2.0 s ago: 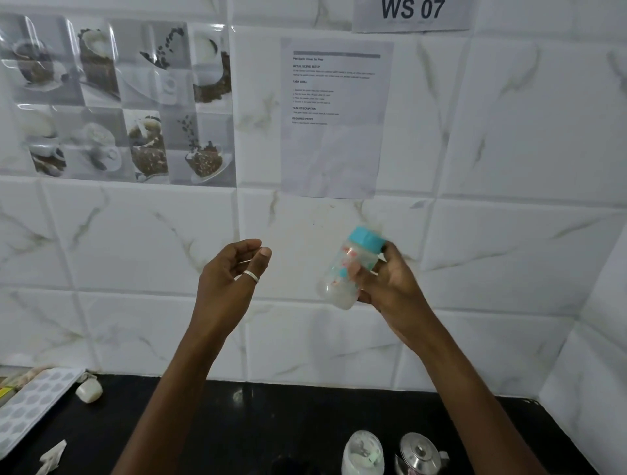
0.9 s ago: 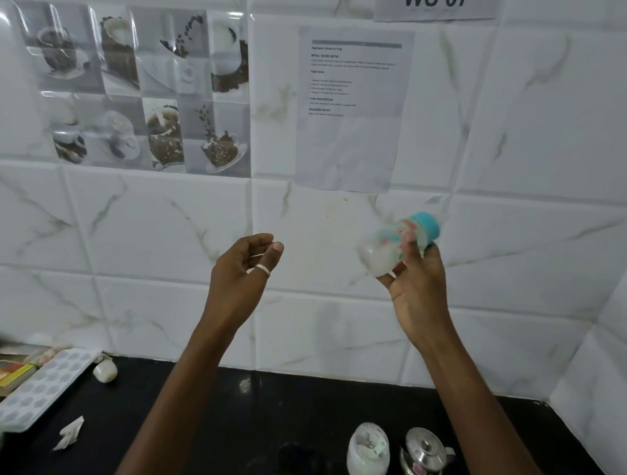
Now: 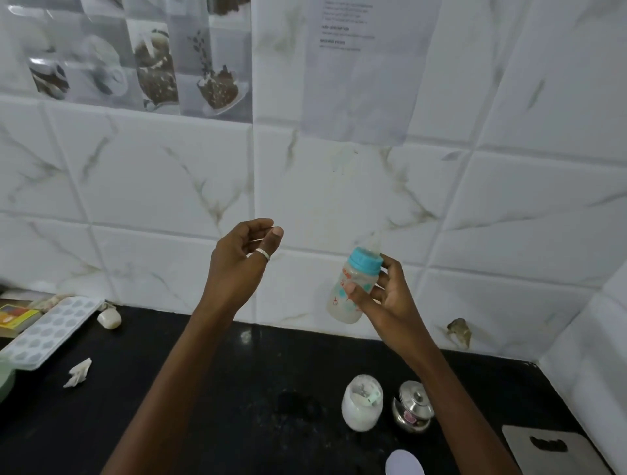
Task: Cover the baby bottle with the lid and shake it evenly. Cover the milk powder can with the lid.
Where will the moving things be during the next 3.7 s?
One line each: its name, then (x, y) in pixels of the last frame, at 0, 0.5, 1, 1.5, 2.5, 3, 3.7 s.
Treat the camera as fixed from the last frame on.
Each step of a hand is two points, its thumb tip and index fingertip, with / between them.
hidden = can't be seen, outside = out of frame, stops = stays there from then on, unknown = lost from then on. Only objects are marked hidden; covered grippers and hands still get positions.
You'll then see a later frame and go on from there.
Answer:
baby bottle with teal collar: (355, 284) (325, 357) (301, 379) (299, 390) stops
left hand: (276, 227)/(273, 223) (287, 320)/(283, 310) (300, 387)/(294, 362) (298, 400)/(295, 371) (332, 445)/(314, 412) (353, 461)/(331, 424) (352, 461)/(330, 425)
right hand: (349, 286)/(366, 258) (315, 363)/(335, 333) (294, 391)/(305, 363) (297, 402)/(305, 374) (371, 452)/(384, 424) outside/(401, 438) outside/(394, 442)

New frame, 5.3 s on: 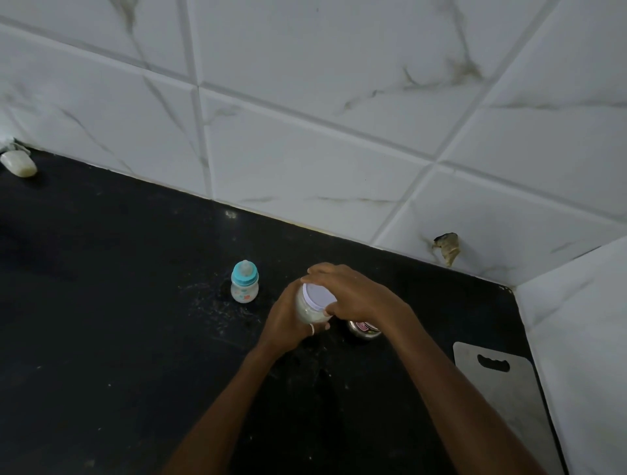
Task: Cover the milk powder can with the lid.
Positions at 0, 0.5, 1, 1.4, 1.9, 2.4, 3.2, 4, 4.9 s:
milk powder jar: (311, 307) (311, 277) (303, 277) (295, 278) (295, 264) (308, 271) (294, 280) (301, 275) (315, 287)
round lavender jar lid: (319, 295) (326, 266) (318, 266) (313, 255) (316, 253) (327, 254) (315, 272) (318, 262) (317, 269)
left hand: (329, 328)/(312, 282) (333, 302)/(318, 250) (319, 293)/(309, 252) (319, 311)/(297, 238) (291, 299)/(319, 224) (315, 305)/(303, 228) (312, 314)/(313, 237) (310, 303)/(316, 239) (325, 301)/(314, 252)
right hand: (332, 308)/(303, 276) (338, 282)/(302, 237) (309, 287)/(299, 232) (285, 249)/(330, 236) (326, 287)/(283, 221) (295, 260)/(347, 226) (306, 303)/(293, 245) (300, 263)/(332, 233) (294, 295)/(333, 254)

